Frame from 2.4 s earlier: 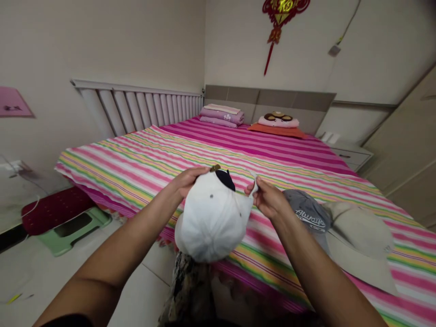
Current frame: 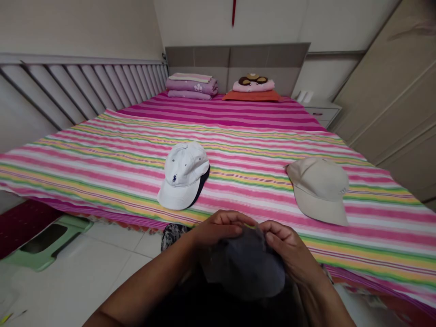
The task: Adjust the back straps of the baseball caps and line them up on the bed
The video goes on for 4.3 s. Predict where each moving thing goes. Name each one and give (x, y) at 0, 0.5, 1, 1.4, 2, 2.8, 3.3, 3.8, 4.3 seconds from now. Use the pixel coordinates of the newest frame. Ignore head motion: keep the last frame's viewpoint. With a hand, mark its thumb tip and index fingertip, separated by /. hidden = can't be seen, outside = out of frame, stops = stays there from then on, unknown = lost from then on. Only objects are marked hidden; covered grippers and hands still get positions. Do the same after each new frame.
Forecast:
gray baseball cap with lettering: (247, 263) (247, 269) (242, 277) (253, 280) (245, 276) (240, 271) (185, 208) (183, 177) (183, 173)
left hand: (242, 232)/(254, 224) (251, 242)/(253, 242) (252, 242)/(249, 244) (253, 243)/(252, 245) (249, 242)/(248, 244) (236, 237)/(235, 235) (169, 159)/(166, 163) (181, 150)/(176, 137) (178, 183)/(180, 172)
right hand: (265, 232)/(257, 231) (260, 242)/(253, 236) (263, 251)/(252, 241) (265, 237)/(257, 242) (257, 244)/(248, 233) (252, 240)/(254, 249) (244, 161)/(241, 174) (223, 164)/(225, 159) (341, 219)/(346, 222)

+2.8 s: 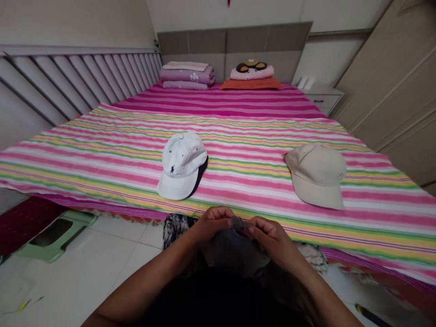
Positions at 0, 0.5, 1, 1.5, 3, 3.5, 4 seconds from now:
gray baseball cap with lettering: (236, 251) (182, 195) (180, 167) (180, 164) (164, 187) stops
beige baseball cap: (316, 174) (316, 174) (316, 174) (316, 174) (247, 254) (245, 252) (244, 248)
left hand: (233, 221)/(232, 221) (162, 147)/(160, 152) (177, 140)/(171, 127) (176, 174)/(178, 163) (245, 224)/(248, 220) (241, 222)/(239, 220) (227, 211)/(229, 214)
right hand: (248, 224)/(251, 232) (240, 148)/(237, 161) (220, 153)/(222, 149) (337, 203)/(341, 206) (257, 221)/(258, 221) (253, 218)/(255, 224) (275, 195)/(276, 200)

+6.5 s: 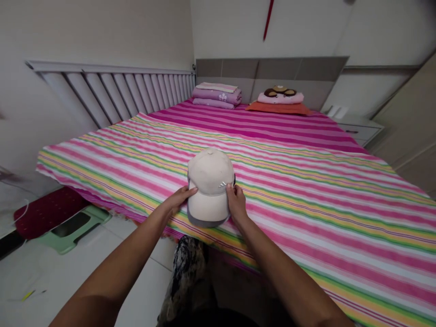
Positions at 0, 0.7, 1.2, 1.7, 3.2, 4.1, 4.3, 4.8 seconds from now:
beige baseball cap: (210, 184) (211, 186) (211, 185) (210, 185) (215, 191) (212, 183) (225, 179) (287, 262)
left hand: (197, 188)/(200, 185) (198, 188)/(200, 185) (195, 194)/(195, 189) (193, 197)/(189, 191) (241, 224)/(236, 246) (200, 205)/(197, 203) (214, 222)/(210, 211) (230, 255)/(240, 252)

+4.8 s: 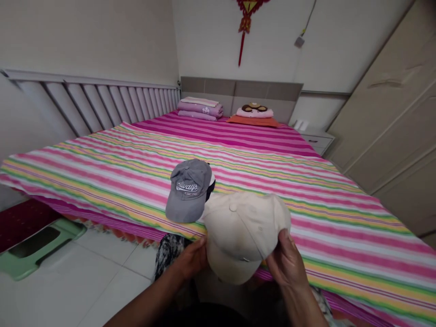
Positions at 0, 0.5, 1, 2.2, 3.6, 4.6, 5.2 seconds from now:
beige baseball cap: (244, 233) (244, 254) (248, 265) (221, 279) (215, 276) stops
left hand: (206, 241)/(214, 238) (208, 230)/(217, 219) (221, 236)/(222, 229) (227, 231)/(230, 223) (224, 226)/(229, 221) (225, 230)/(228, 224) (229, 239)/(230, 226)
right hand: (281, 227)/(268, 211) (284, 253)/(270, 235) (284, 266)/(272, 247) (275, 243)/(263, 236) (249, 243)/(246, 257) (243, 243)/(242, 258) (240, 238)/(242, 248)

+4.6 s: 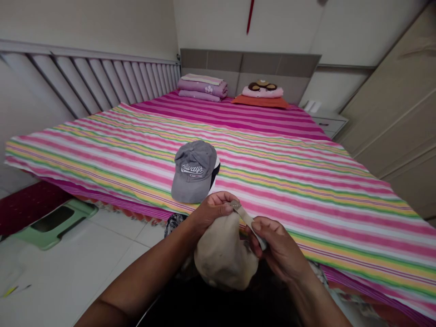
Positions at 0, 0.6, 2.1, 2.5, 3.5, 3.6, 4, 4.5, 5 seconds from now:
beige baseball cap: (225, 252) (227, 251) (225, 253) (226, 252) (244, 240) (247, 239) (242, 252) (242, 255) (245, 256)
left hand: (233, 209)/(236, 203) (237, 218)/(238, 205) (240, 216)/(241, 204) (239, 214)/(238, 203) (258, 201)/(255, 185) (257, 198)/(255, 184) (248, 206)/(246, 195) (250, 211)/(248, 199) (255, 219)/(253, 203)
right hand: (252, 221)/(250, 235) (249, 217)/(250, 226) (244, 213)/(249, 221) (247, 212)/(248, 219) (264, 192)/(264, 197) (269, 191)/(264, 197) (261, 207)/(260, 220) (260, 211)/(263, 222) (262, 209)/(270, 222)

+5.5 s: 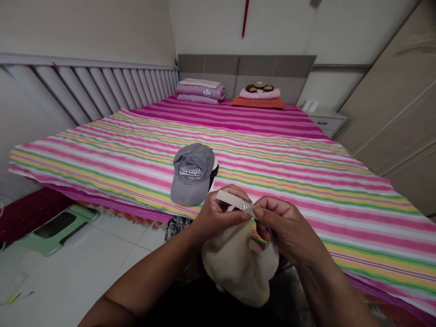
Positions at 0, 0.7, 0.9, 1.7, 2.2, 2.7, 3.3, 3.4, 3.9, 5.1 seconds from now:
beige baseball cap: (239, 256) (242, 257) (245, 256) (244, 255) (247, 261) (248, 260) (259, 253) (266, 258) (283, 252) (258, 216)
left hand: (251, 218)/(249, 202) (246, 217)/(249, 204) (235, 192)/(250, 201) (244, 208)/(241, 203) (245, 213)/(246, 215) (247, 223)/(242, 213) (239, 198)/(253, 191) (244, 204)/(260, 197) (245, 207)/(253, 211) (239, 185)/(246, 184)
right hand: (254, 208)/(256, 216) (255, 213)/(262, 207) (256, 214)/(263, 208) (249, 222)/(250, 219) (256, 223)/(263, 232) (267, 209)/(262, 218) (300, 214)/(292, 224) (307, 217)/(294, 224) (329, 217)/(295, 189) (288, 209)/(285, 207)

